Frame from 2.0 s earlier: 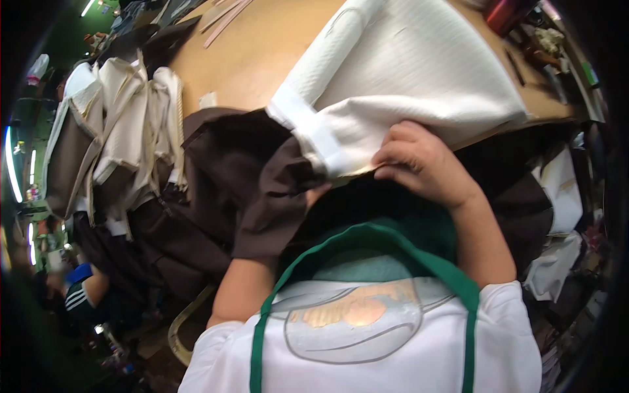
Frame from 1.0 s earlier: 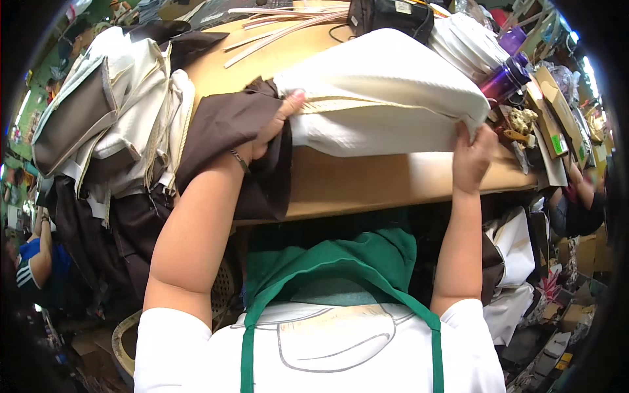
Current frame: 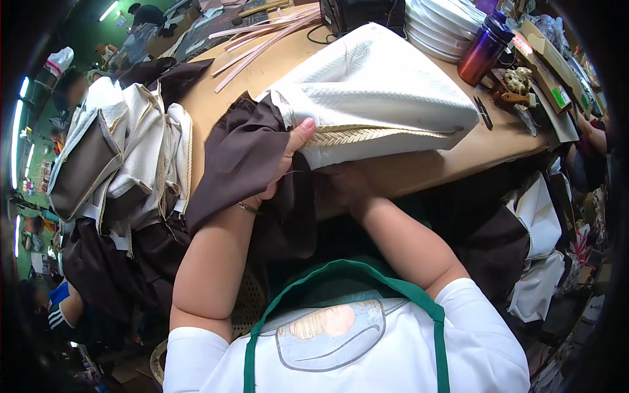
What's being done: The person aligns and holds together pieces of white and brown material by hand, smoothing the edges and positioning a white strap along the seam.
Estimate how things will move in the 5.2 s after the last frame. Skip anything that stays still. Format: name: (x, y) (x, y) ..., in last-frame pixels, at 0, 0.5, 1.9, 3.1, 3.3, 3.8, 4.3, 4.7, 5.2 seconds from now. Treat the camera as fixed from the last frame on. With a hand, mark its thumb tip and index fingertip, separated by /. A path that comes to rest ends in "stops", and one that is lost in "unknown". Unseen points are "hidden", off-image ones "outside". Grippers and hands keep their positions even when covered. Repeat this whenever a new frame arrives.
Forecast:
white quilted bag with brown lining: (344, 113) (314, 136) (307, 172) (318, 161) (324, 159) (322, 155) (300, 159) (304, 159) (306, 162)
left hand: (313, 123)/(298, 113) (267, 160)/(252, 139) (297, 201)/(276, 185) (318, 162)/(318, 140) (310, 160)/(316, 142) (300, 159)/(309, 152) (301, 211)/(297, 176) (302, 218)/(298, 177) (302, 222)/(296, 178)
right hand: (313, 153)/(300, 140) (341, 215)/(339, 199) (343, 211)/(329, 196) (345, 213)/(327, 197) (347, 213)/(328, 196) (339, 215)/(313, 194) (326, 227)/(311, 206) (321, 232)/(312, 210) (334, 224)/(348, 184)

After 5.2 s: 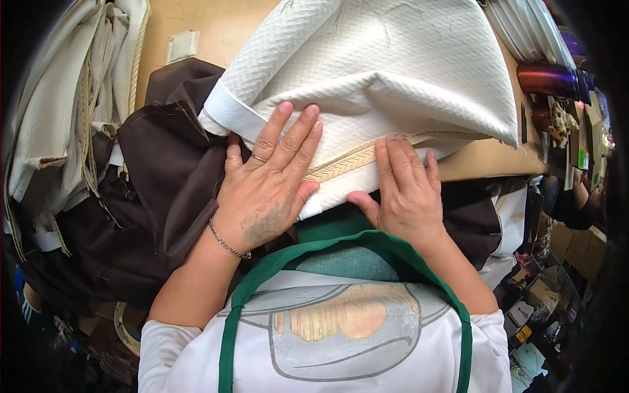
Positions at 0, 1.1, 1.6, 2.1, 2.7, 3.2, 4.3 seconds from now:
white quilted bag with brown lining: (334, 98) (338, 95) (334, 93) (335, 95) (330, 84) (327, 88) (309, 113)
right hand: (352, 196)/(384, 148) (302, 232)/(327, 164) (298, 235)/(320, 170) (364, 182)/(379, 134) (340, 198)/(344, 168) (407, 141)/(413, 125) (419, 145)/(422, 130)

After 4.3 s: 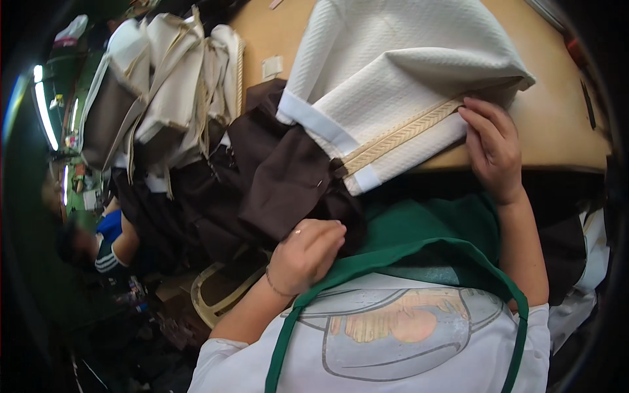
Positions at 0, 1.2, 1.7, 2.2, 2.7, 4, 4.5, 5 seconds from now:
white quilted bag with brown lining: (364, 108) (380, 99) (385, 101) (392, 72) (396, 79) (396, 89) stops
left hand: (344, 247)/(344, 229) (371, 168)/(364, 147) (368, 155)/(356, 122) (359, 177)/(339, 107) (358, 144)/(354, 122) (337, 119)/(352, 104) (373, 154)/(368, 129) (384, 156)/(358, 116)
right hand: (469, 131)/(463, 112) (397, 208)/(388, 194) (394, 204)/(400, 184) (389, 172)/(396, 166) (398, 192)/(405, 182) (388, 191)/(392, 186) (394, 192)/(403, 187) (399, 197)/(407, 184)

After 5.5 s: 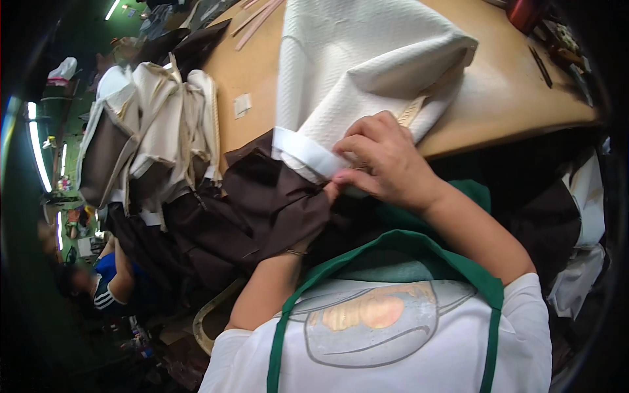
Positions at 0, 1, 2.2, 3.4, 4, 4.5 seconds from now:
white quilted bag with brown lining: (344, 103) (403, 116) (388, 123) (591, 284) hidden (585, 200)
left hand: (341, 180)/(318, 148) (364, 210)/(371, 169) (360, 121)/(351, 87) (398, 203)/(408, 161) (417, 221)/(432, 187) (364, 178)/(373, 166)
right hand: (342, 179)/(342, 149) (558, 74)/(559, 62) (495, 147)/(516, 131) unknown

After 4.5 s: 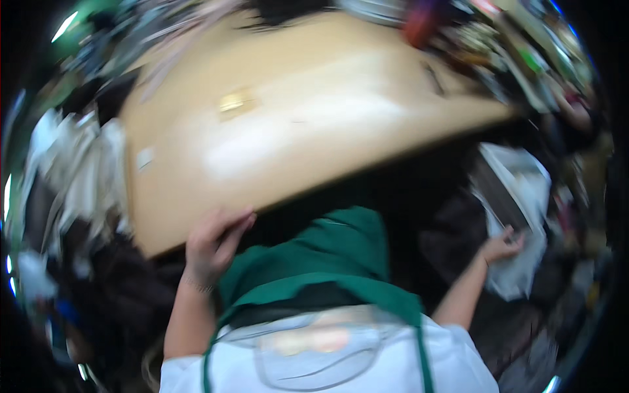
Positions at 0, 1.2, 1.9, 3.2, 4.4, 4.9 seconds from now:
white quilted bag with brown lining and tan stripe: (41, 201) hidden (203, 181) (189, 164) (192, 169) (181, 185)
right hand: (511, 226)/(522, 234) (376, 108)/(375, 106) (302, 210)/(312, 190) (261, 229)/(266, 219) (261, 222)/(264, 205) (285, 191)/(275, 183)

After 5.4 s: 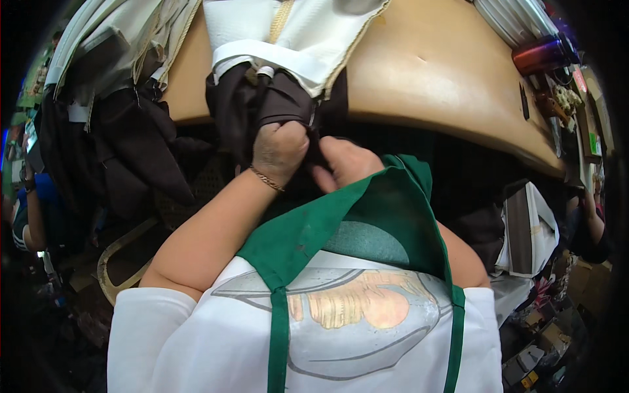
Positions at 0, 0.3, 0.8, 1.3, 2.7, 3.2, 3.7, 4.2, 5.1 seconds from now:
white quilted bag with brown lining and tan stripe: (285, 44) (308, 69) (289, 38) (377, 40) (366, 31) (359, 34) (367, 29) (356, 36) (352, 27)
left hand: (300, 132)/(303, 135) (299, 178)/(310, 131) (279, 93)/(282, 83) (330, 58)/(331, 58) (319, 70)/(335, 77) (331, 76)/(343, 89) (315, 64)/(332, 69) (307, 50)/(334, 80) (315, 107)/(320, 104)
right hand: (314, 171)/(322, 157) (311, 196)/(306, 179) (402, 16)/(397, 4) (516, 84)/(516, 82) (357, 93)/(352, 82) (346, 89)/(350, 84) (350, 99)/(351, 88) (351, 101)/(346, 85) (330, 88)/(339, 83)

